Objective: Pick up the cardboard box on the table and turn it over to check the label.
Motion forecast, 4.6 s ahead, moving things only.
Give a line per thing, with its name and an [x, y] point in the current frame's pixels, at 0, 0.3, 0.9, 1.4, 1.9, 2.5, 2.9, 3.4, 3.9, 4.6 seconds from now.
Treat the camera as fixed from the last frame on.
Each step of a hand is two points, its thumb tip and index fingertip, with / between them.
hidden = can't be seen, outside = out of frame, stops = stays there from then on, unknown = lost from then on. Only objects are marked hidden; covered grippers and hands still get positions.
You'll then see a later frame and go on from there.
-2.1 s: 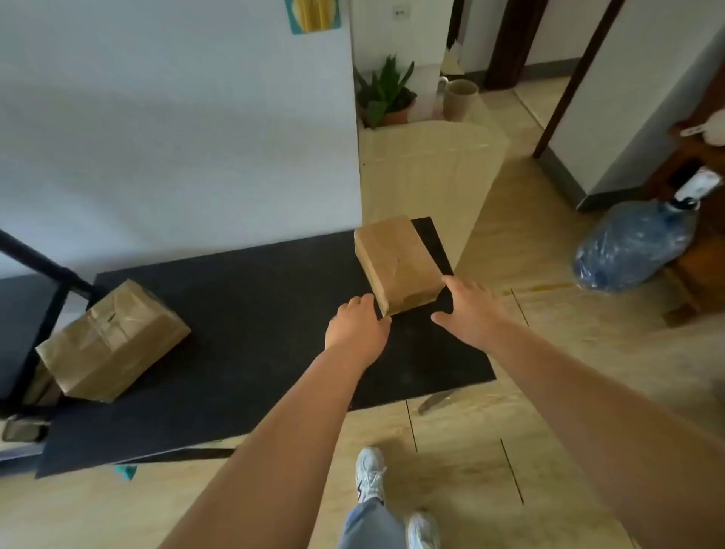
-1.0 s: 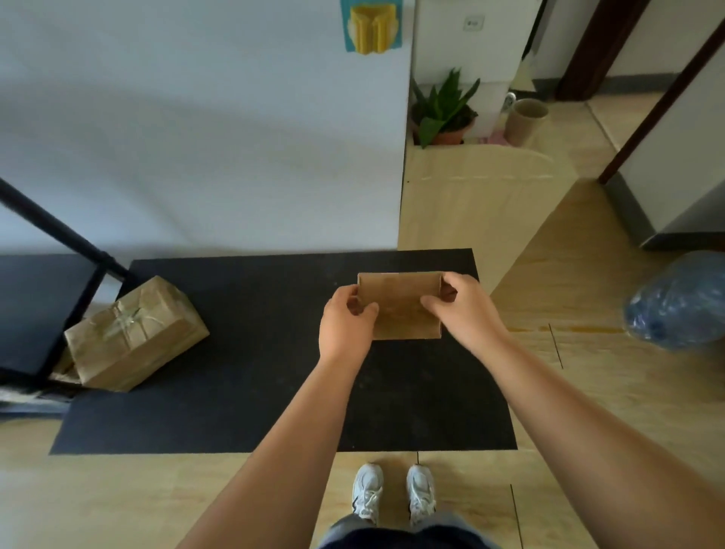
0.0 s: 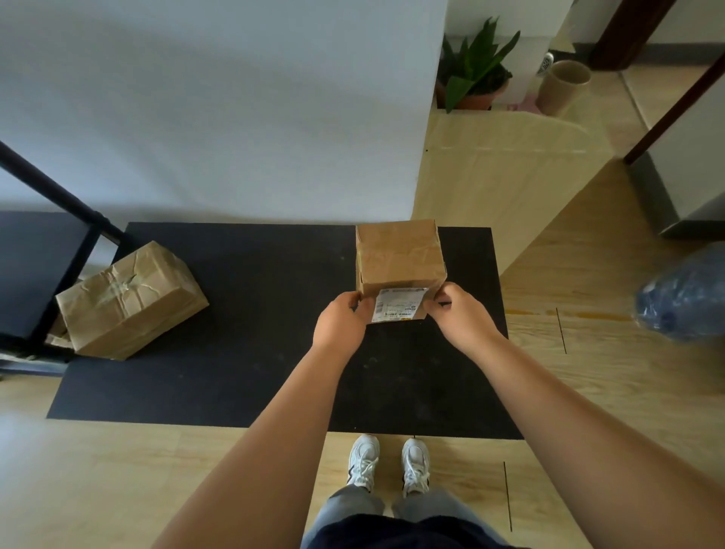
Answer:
cardboard box with shipping label G155: [400, 269] [404, 285] [394, 310] [400, 302] [414, 316] [400, 308] [400, 311] [403, 301] [404, 264] [468, 235]
left hand: [366, 292]/[362, 293] [369, 287]/[362, 289] [361, 313]/[358, 287] [361, 304]/[349, 279] [373, 305]/[367, 278] [382, 314]/[351, 305] [385, 316]/[363, 315] [388, 315]/[368, 313] [372, 265]/[351, 256] [416, 278]/[370, 204]
right hand: [424, 296]/[431, 290] [431, 285]/[433, 294] [405, 344]/[440, 320] [438, 302]/[444, 260] [443, 312]/[479, 299] [414, 322]/[437, 300] [418, 326]/[433, 322] [420, 317]/[441, 307] [436, 285]/[442, 261] [522, 285]/[520, 215]

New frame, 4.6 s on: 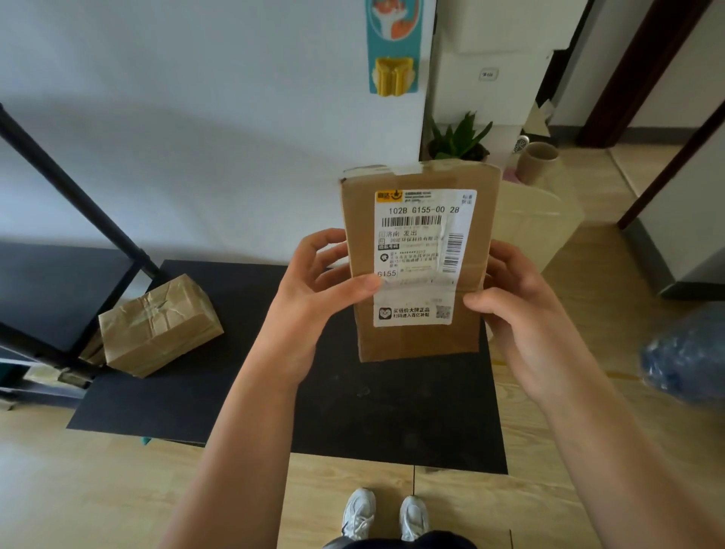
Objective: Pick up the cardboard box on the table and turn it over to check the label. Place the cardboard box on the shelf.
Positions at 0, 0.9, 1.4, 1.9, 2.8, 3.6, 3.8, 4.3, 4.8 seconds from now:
cardboard box with shipping label G155: [419, 260] [389, 282] [182, 365] outside outside outside outside outside outside
left hand: [380, 285]/[355, 239] [342, 296]/[335, 279] [116, 425]/[104, 383] outside outside outside outside outside outside
right hand: [462, 299]/[461, 250] [432, 295]/[432, 285] [152, 401]/[193, 364] outside outside outside outside outside outside

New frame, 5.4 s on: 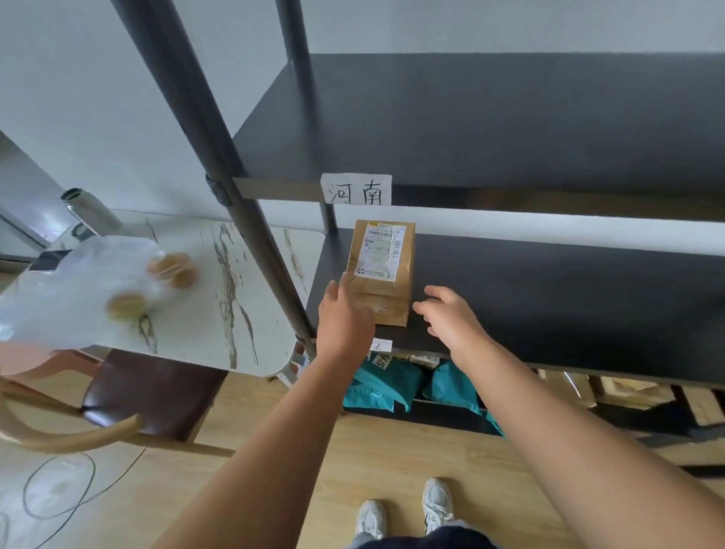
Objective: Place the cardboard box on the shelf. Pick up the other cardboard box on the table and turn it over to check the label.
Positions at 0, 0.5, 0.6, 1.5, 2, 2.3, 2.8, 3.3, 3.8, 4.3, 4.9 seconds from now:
left hand: [359, 305]/[346, 270] [533, 375]/[536, 338] [591, 403]/[596, 360] outside outside outside outside outside outside outside outside
right hand: [414, 304]/[425, 286] [603, 399]/[606, 386] [665, 432]/[670, 416] outside outside outside outside outside outside outside outside

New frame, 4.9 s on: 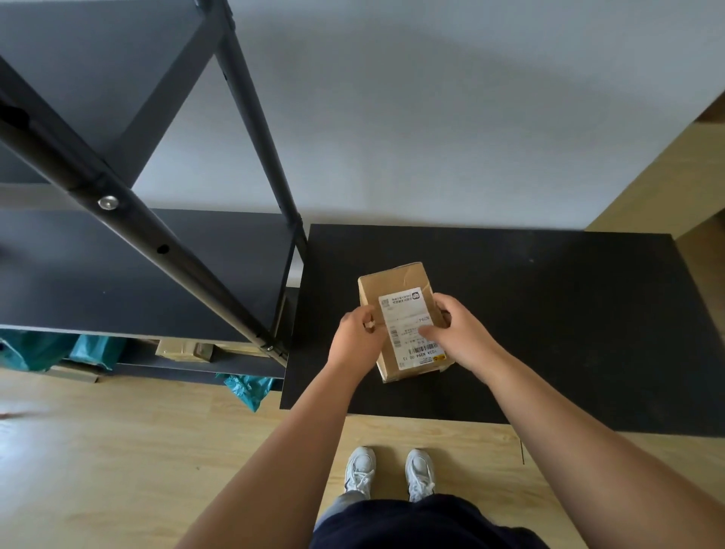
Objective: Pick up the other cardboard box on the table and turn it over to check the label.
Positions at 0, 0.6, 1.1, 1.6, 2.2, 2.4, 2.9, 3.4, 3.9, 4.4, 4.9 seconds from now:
taped cardboard box with shipping label N294: [406, 320] [403, 327] [406, 308] [418, 311] [416, 330] [417, 305] [420, 199] [463, 122] [463, 129] [453, 165] [450, 190]
left hand: [384, 326]/[373, 303] [374, 318]/[373, 283] [380, 323]/[366, 299] [387, 316]/[383, 293] [394, 334]/[387, 323] [392, 305]/[378, 294] [381, 186]/[363, 174] [393, 104]/[364, 62] [397, 85]/[373, 81] [392, 123]/[388, 139] [411, 174]/[389, 163]
right hand: [418, 328]/[428, 293] [433, 337]/[441, 297] [445, 329]/[466, 310] [433, 339]/[450, 314] [431, 339]/[448, 329] [433, 315]/[451, 305] [440, 225]/[477, 173] [502, 164]/[558, 79] [546, 153]/[560, 93] [541, 155]/[534, 124] [513, 201]/[527, 162]

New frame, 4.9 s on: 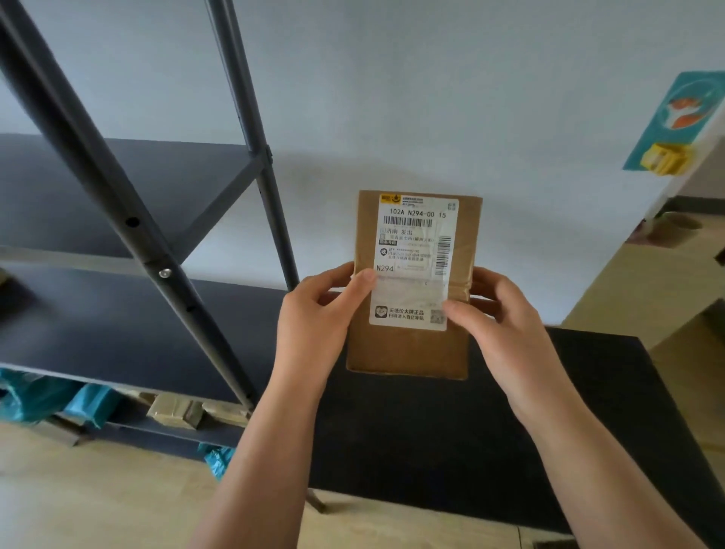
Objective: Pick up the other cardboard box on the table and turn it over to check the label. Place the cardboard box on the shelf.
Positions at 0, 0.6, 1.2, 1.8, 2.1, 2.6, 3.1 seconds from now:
taped cardboard box with shipping label N294: [413, 283] [320, 354] outside outside outside outside outside
left hand: [369, 271]/[360, 262] [257, 375]/[246, 338] outside outside outside outside outside
right hand: [439, 295]/[454, 269] [358, 366]/[367, 330] outside outside outside outside outside

